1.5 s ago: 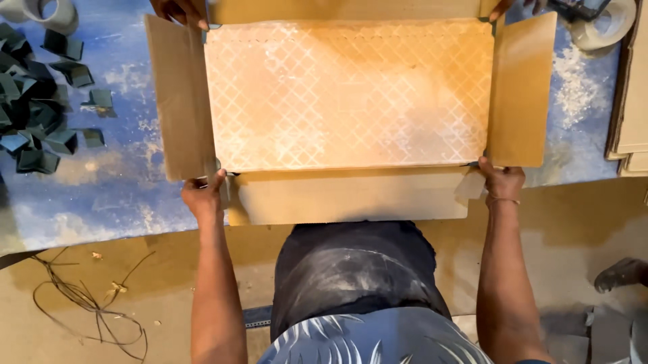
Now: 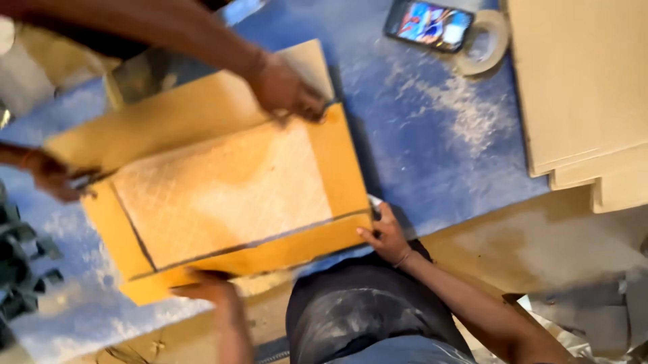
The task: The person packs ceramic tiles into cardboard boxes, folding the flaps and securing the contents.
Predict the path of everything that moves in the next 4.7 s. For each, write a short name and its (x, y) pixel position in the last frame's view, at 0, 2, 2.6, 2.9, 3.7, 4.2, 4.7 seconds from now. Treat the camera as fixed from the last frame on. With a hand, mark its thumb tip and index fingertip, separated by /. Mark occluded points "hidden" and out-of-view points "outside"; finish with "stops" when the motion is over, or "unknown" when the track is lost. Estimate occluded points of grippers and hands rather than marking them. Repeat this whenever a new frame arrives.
die-cut cardboard box: (223, 182) (138, 128) hidden hidden hidden hidden hidden
die-cut cardboard box: (585, 81) (498, 150) (229, 191) (253, 183) (266, 190) (238, 181) (238, 181)
stack of ceramic tiles: (223, 192) (128, 111) hidden hidden hidden hidden hidden
dark plastic corner protector: (18, 291) (18, 291) (18, 291) (18, 291) (18, 291) (31, 299) (9, 308)
dark plastic corner protector: hidden hidden hidden hidden hidden (40, 274) (55, 269)
left hand: (189, 266)/(172, 285) (201, 236)/(177, 222) (229, 280)/(221, 240) (229, 274)/(220, 246) (181, 226)/(179, 208) (85, 297)/(79, 289) (67, 277)/(48, 267)
right hand: (360, 233)/(362, 222) (464, 217)/(456, 194) (287, 274)/(268, 265) (265, 280)/(270, 272) (299, 225)/(305, 248) (85, 280)/(89, 267) (73, 288)/(71, 275)

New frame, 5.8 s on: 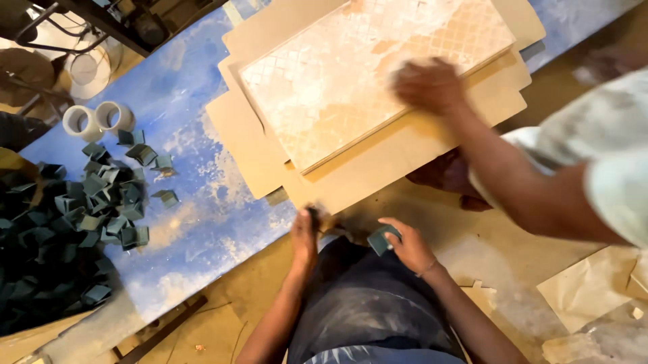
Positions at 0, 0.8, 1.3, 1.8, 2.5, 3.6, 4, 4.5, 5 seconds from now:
die-cut cardboard box: (370, 101) (370, 101) (370, 101) (370, 101) (370, 101) (379, 99) (380, 100) (397, 93) (399, 92)
stack of ceramic tiles: (375, 71) (375, 71) (375, 71) (375, 71) (375, 71) (375, 71) (375, 71) (375, 71) (399, 85)
dark plastic corner protector: (383, 239) (520, 106) (527, 78) (536, 81) (525, 74) (534, 69) (530, 74) hidden hidden
dark plastic corner protector: (313, 216) (304, 198) (301, 205) (306, 205) (292, 201) (294, 198) (304, 193) hidden hidden
left hand: (304, 211)/(313, 207) (295, 190)/(285, 191) (288, 198)/(297, 204) (296, 197)/(289, 192) (285, 195)/(293, 200) (292, 195)/(251, 221) (303, 189)/(287, 190) (334, 200)/(329, 172) (313, 194)/(316, 179)
right hand: (387, 234)/(381, 221) (518, 123)/(519, 116) (515, 76)/(509, 83) (529, 71)/(512, 89) (524, 80)/(521, 82) (527, 83)/(536, 85) (525, 86)/(535, 94) (527, 89)/(518, 56) (545, 99)/(534, 71)

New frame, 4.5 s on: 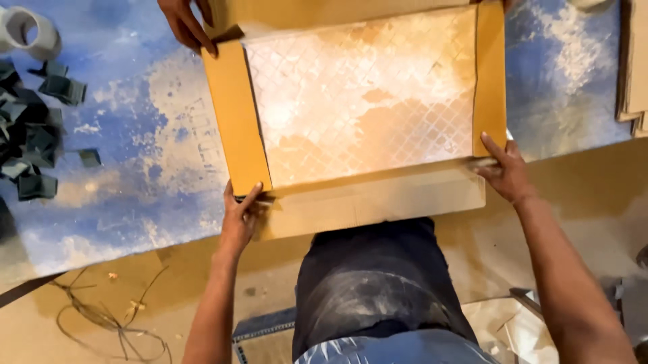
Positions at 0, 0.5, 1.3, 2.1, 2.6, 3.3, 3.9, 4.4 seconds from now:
die-cut cardboard box: (359, 116) (361, 116) (318, 132) (315, 138) (313, 126) hidden hidden hidden
die-cut cardboard box: hidden (643, 76) (643, 76) (644, 60) outside (387, 71) (349, 101) (354, 102)
stack of ceramic tiles: (359, 98) (370, 108) (337, 105) (334, 127) (326, 116) hidden hidden hidden
left hand: (255, 211)/(257, 184) (228, 209)/(240, 188) (338, 173)/(299, 199) (329, 171)/(292, 201) (324, 169)/(287, 189) (425, 291)/(454, 277) (317, 184)/(329, 148) (263, 17)/(259, 4)
right hand: (479, 165)/(486, 133) (492, 176)/(497, 145) (530, 98)/(530, 90) (587, 52)/(591, 41) outside (425, 190)/(411, 174) (332, 181)/(329, 199) (344, 174)/(333, 199)

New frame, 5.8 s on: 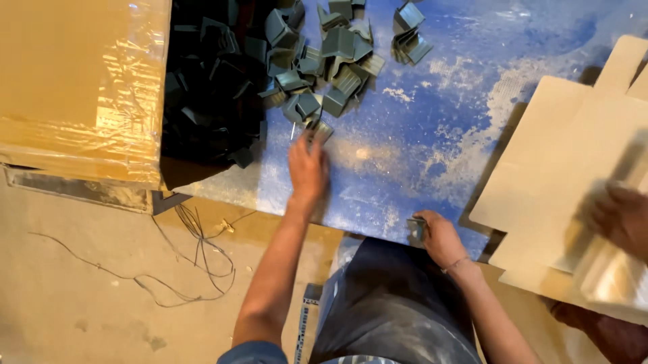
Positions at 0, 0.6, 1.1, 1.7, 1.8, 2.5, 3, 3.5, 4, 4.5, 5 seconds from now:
die-cut cardboard box: (567, 177) (567, 177) (567, 177) (567, 177) (567, 177) (567, 177) (567, 177) (599, 197) (597, 196) (621, 208) outside
dark plastic corner protector: (416, 230) (447, 270) (509, 336) outside outside outside outside outside outside outside hidden
dark plastic corner protector: (321, 132) (424, 243) (487, 334) (485, 276) (464, 234) (437, 206) (441, 204) (438, 201) (442, 205) (456, 215) hidden
left hand: (328, 152)/(326, 136) (414, 230)/(439, 223) (499, 325)/(496, 320) (487, 282)/(485, 267) (473, 246)/(468, 228) (442, 200)/(435, 197) (441, 206)/(438, 199) (443, 209)/(399, 181) (447, 211)/(395, 192) (457, 218)/(422, 204) (473, 235)/(469, 215)
right hand: (428, 225)/(417, 214) (447, 264)/(452, 232) (500, 329)/(496, 320) (642, 356)/outside outside outside outside outside outside outside outside

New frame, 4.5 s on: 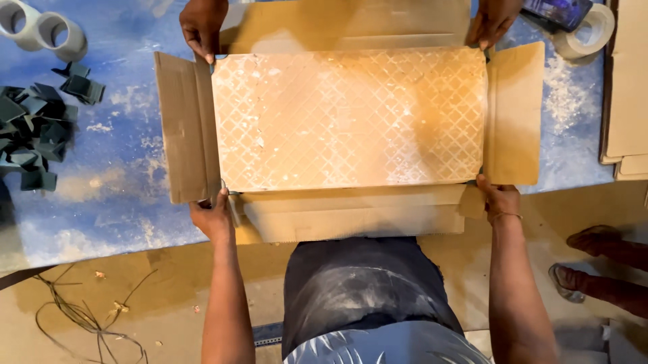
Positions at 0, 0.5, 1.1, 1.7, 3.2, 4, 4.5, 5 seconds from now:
die-cut cardboard box: (349, 126) (365, 128) (374, 140) (403, 96) (371, 3) hidden hidden hidden
die-cut cardboard box: hidden hidden hidden (639, 124) (607, 98) (353, 107) (362, 110) (373, 103)
stack of ceramic tiles: (349, 119) (349, 119) (372, 130) (386, 95) outside hidden hidden hidden
left hand: (225, 190)/(191, 192) (241, 198)/(227, 183) (231, 216)/(225, 187) (277, 178)/(254, 189) (361, 140)/(343, 118) (307, 193)/(313, 153) (304, 141)/(303, 112) (335, 24)/(324, 23)
right hand: (478, 177)/(484, 176) (482, 182)/(489, 173) (470, 197)/(481, 167) (453, 182)/(454, 158) (579, 126)/(585, 127) (357, 220)/(346, 199) (341, 196)/(329, 220) (338, 203)/(334, 225)

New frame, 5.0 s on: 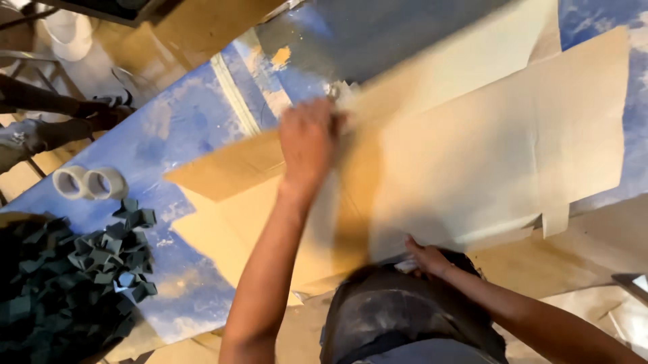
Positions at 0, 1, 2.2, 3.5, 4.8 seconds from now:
die-cut cardboard box: (415, 167) (356, 185) stops
dark plastic corner protector: hidden hidden (307, 305) (352, 332) (330, 295)
dark plastic corner protector: hidden hidden (301, 294) (343, 336) (286, 238)
left hand: (345, 119)/(334, 120) (205, 266)/(193, 259) (291, 295)/(314, 285) (344, 336)/(353, 319) (284, 237)/(286, 221)
right hand: (406, 241)/(409, 254) (362, 246)/(372, 244) (317, 302)/(313, 297) (351, 338)/(343, 316) (323, 305)/(333, 283)

